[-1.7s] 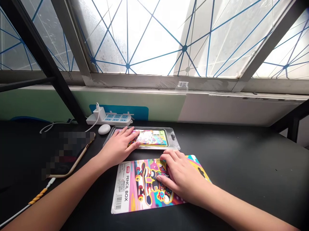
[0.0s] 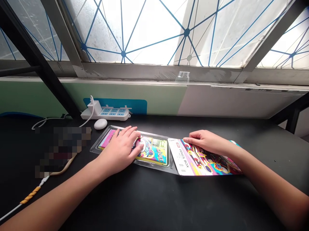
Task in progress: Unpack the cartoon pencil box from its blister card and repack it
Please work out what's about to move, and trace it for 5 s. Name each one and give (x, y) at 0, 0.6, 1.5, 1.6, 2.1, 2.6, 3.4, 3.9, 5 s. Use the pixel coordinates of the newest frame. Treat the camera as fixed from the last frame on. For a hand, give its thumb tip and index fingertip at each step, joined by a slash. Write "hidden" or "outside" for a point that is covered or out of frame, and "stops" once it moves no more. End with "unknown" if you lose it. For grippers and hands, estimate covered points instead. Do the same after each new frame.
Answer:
colorful printed backing card: (208, 158) (209, 157) (209, 158) (210, 157) (164, 158) (169, 158) (167, 146) (158, 158) (161, 130)
clear plastic blister tray: (135, 150) (137, 153) (158, 158) (158, 158) hidden hidden hidden (156, 147) (160, 143)
cartoon pencil box with green sides: (134, 148) (135, 151) (157, 157) (157, 157) hidden hidden hidden (154, 146) (160, 144)
left hand: (142, 144)/(141, 140) (143, 148)/(143, 141) (128, 127)/(135, 128) (121, 123)/(132, 123) (110, 121)/(125, 122) (126, 141)/(129, 126) (125, 121)/(132, 128) (135, 148)/(143, 139) (144, 144)/(144, 123)
right hand: (183, 141)/(197, 146) (181, 136)/(193, 145) (190, 147)/(194, 146) (191, 148)/(192, 146) (141, 147)/(147, 141) (176, 144)/(176, 139) (181, 143)/(188, 135) (183, 156)/(179, 156) (176, 152)/(179, 127)

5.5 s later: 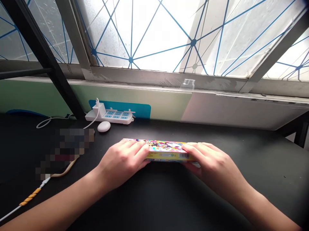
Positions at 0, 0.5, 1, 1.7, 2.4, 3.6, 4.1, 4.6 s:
colorful printed backing card: (167, 146) (172, 156) (171, 155) (170, 154) (198, 152) (217, 151) (180, 190) (156, 174)
clear plastic blister tray: (167, 156) hidden hidden hidden (158, 150) (146, 142) (156, 141) (158, 143)
cartoon pencil box with green sides: (165, 156) hidden hidden hidden (155, 149) (145, 142) (153, 140) (154, 143)
left hand: (149, 157)/(148, 150) (157, 177)/(157, 144) (143, 145)/(141, 126) (130, 132)/(127, 139) (129, 130)/(126, 139) (144, 151)/(148, 135) (148, 142)/(151, 135) (151, 152)/(153, 138)
right hand: (187, 156)/(181, 150) (170, 176)/(159, 155) (166, 173)/(157, 152) (141, 169)/(140, 143) (179, 168)/(172, 145) (197, 150)/(181, 142) (151, 214)/(132, 198) (127, 183)/(124, 183)

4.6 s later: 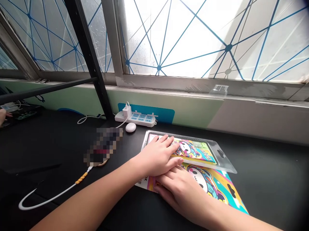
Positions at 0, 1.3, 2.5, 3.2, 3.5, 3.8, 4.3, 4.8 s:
colorful printed backing card: (191, 182) (195, 170) stops
clear plastic blister tray: (187, 150) (189, 148) (198, 155) stops
cartoon pencil box with green sides: (182, 150) (184, 150) (200, 193) (202, 194) (196, 191) (199, 189) (197, 190) (193, 186)
left hand: (181, 159)/(180, 145) (167, 152)/(170, 139) (154, 200)/(155, 162) (159, 205)/(154, 161) (160, 199)/(155, 167) (158, 192)/(156, 179) (155, 191)/(154, 162) (154, 191)/(154, 158)
right hand: (159, 185)/(155, 185) (206, 156)/(206, 153) (244, 208)/(227, 184) (252, 216)/(228, 178) (242, 211)/(224, 181) (242, 192)/(235, 202) (240, 193)/(246, 198) (185, 183)/(187, 172)

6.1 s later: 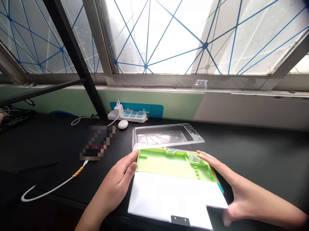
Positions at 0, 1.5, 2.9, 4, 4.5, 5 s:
colorful printed backing card: (173, 152) (173, 152) (184, 190) (204, 159) (206, 158) (207, 156)
clear plastic blister tray: (167, 136) (167, 136) (166, 135) (151, 137) (140, 136) (144, 143)
cartoon pencil box with green sides: (175, 169) (162, 131) (159, 137) (154, 139) (151, 140) (153, 147)
left hand: (137, 163)/(140, 150) (144, 135)/(143, 125) (166, 137)/(164, 130) (164, 144)/(154, 130) (156, 145)/(160, 136) (165, 157)/(166, 144)
right hand: (220, 213)/(203, 155) (181, 141)/(179, 125) (178, 162)/(186, 160) (190, 141)/(196, 149) unknown

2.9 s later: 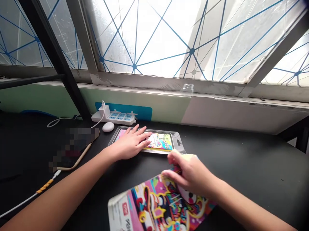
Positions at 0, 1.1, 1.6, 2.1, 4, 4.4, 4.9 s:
colorful printed backing card: (164, 202) (191, 164) (195, 164) (198, 163) (186, 165) (170, 161) (173, 161)
clear plastic blister tray: (147, 141) (137, 144) (132, 144) (132, 152) (116, 157) hidden hidden
cartoon pencil box with green sides: (145, 141) (139, 143) (136, 144) (138, 152) (130, 154) hidden hidden
left hand: (151, 141)/(151, 133) (149, 148)/(141, 133) (141, 150)/(146, 140) (149, 163)/(151, 148) (127, 131)/(142, 131) (121, 123)/(130, 123) (132, 144)/(142, 131)
right hand: (162, 168)/(171, 165) (176, 145)/(181, 152) unknown

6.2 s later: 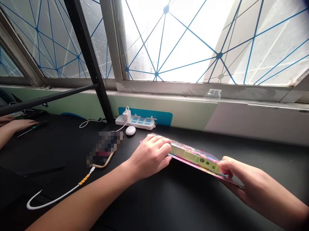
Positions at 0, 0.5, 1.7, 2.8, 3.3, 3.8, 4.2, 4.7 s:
colorful printed backing card: (188, 163) (185, 180) (184, 162) (215, 171) (215, 193) (216, 221) (176, 190) (178, 192)
clear plastic blister tray: (186, 155) (185, 167) hidden hidden (184, 163) (181, 154) (183, 154) (184, 156)
cartoon pencil box with green sides: (186, 155) (183, 165) hidden hidden (181, 161) (178, 152) (179, 153) (180, 155)
left hand: (171, 156)/(167, 157) (174, 175)/(170, 146) (176, 178)/(176, 164) unknown
right hand: (221, 178)/(222, 177) (220, 197)/(203, 165) (203, 184)/(191, 162) (182, 196)/(174, 161) unknown

